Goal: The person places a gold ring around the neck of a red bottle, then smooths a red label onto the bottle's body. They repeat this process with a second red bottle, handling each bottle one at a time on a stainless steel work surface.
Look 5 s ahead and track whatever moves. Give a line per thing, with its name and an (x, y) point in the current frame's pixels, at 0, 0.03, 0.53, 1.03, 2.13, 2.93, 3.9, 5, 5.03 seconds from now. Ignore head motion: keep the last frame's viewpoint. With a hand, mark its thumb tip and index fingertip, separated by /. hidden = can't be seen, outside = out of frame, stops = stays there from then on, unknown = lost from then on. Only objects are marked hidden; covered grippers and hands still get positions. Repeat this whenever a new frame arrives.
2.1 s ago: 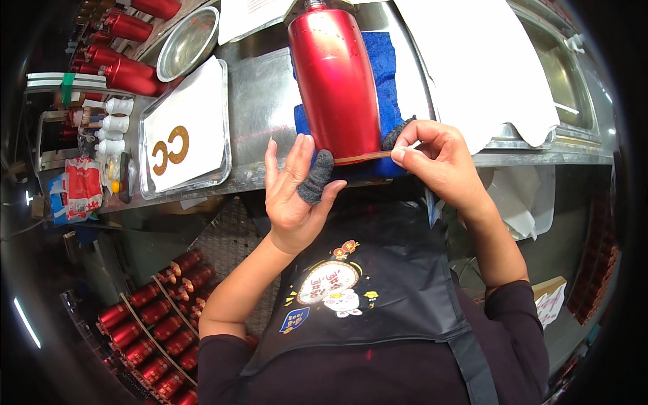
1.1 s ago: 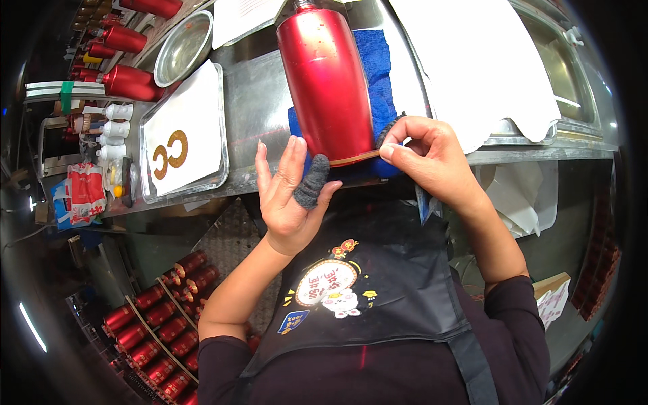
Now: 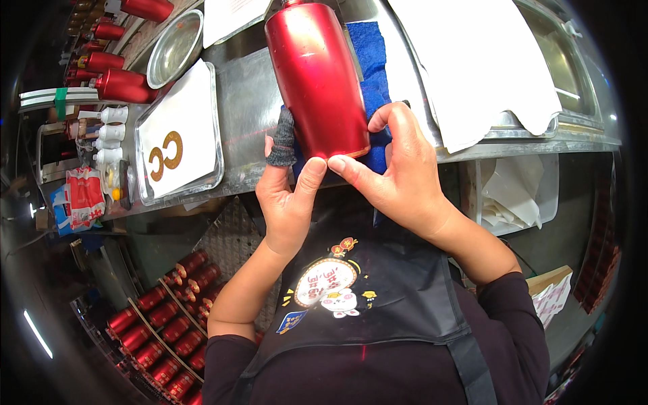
thin gold decal strip: (350, 155) (351, 154) (340, 158) (331, 158) (337, 155) (319, 156) (332, 153) (340, 155) (341, 155)
white cover sheet: (478, 63) (478, 63) (478, 63) (478, 63) (478, 63) (478, 63) (478, 63) (481, 40) (478, 41)
blue squeegee card: (377, 216) (378, 215) (392, 208) (388, 212) hidden (375, 205) hidden hidden hidden
left hand: (317, 161)/(304, 127) (318, 160)/(305, 127) (319, 168)/(295, 133) (330, 186)/(313, 161) (333, 179)/(309, 146) (329, 175)/(331, 155) (337, 148)/(292, 100) (336, 151)/(300, 104) (337, 151)/(299, 104)
right hand: (340, 162)/(377, 128) (340, 159)/(376, 127) (348, 152)/(377, 129) (340, 157)/(376, 127) (350, 161)/(368, 125) (361, 137)/(365, 121) (376, 181)/(369, 164) (453, 129)/(457, 119) (458, 132)/(463, 122)

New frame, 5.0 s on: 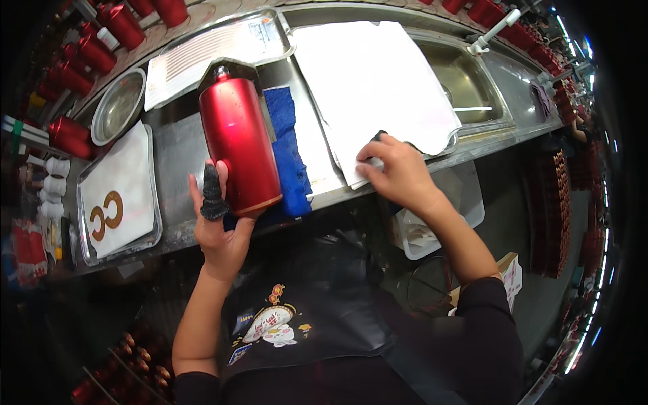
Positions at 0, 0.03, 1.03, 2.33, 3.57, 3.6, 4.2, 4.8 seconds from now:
red metallic bottle: (240, 142) (240, 143) (245, 144) (236, 147) (234, 157) (235, 157) (253, 148) (233, 142)
white cover sheet: (373, 89) (371, 90) (369, 84) (518, 123) hidden hidden hidden hidden
gold-lettered label decal: hidden hidden hidden (411, 49) (391, 41) (390, 41) (357, 13) (172, 122)
blue squeegee card: hidden hidden (420, 164) (525, 188) (422, 68) (422, 67) (408, 50) (381, 93)
left hand: (256, 204)/(223, 166) (257, 205)/(223, 166) (260, 207)/(227, 169) (252, 206)/(214, 169) (253, 217)/(217, 179) (255, 217)/(218, 179) (270, 217)/(229, 169) (251, 169)/(216, 110)
right hand: (355, 169)/(357, 160) (361, 171)/(364, 162) (395, 116)/(398, 114) (542, 159)/(544, 153) (407, 44)/(417, 51) (406, 44)/(417, 51) (396, 15)/(398, 14) (294, 46)/(295, 37)

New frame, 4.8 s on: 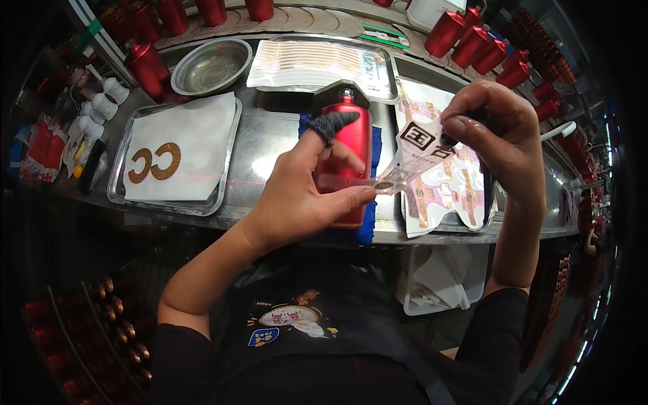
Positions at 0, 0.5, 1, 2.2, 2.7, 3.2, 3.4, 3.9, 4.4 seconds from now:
gold-lettered label decal: (415, 157) (339, 160) (342, 161) stops
blue squeegee card: (452, 166) (402, 223) hidden hidden (393, 229) (393, 229) (392, 231) hidden hidden
left hand: (360, 192)/(348, 130) (314, 197)/(302, 163) (335, 208)/(329, 143) (337, 218)/(334, 149) (331, 201)/(329, 141) (331, 207)/(327, 141) (331, 205)/(327, 142) (327, 207)/(309, 141) (334, 208)/(325, 142)
right hand: (446, 126)/(447, 119) (361, 163)/(377, 121) (358, 206)/(351, 156) (351, 212)/(352, 150) (354, 198)/(357, 139) (350, 206)/(355, 138) stops

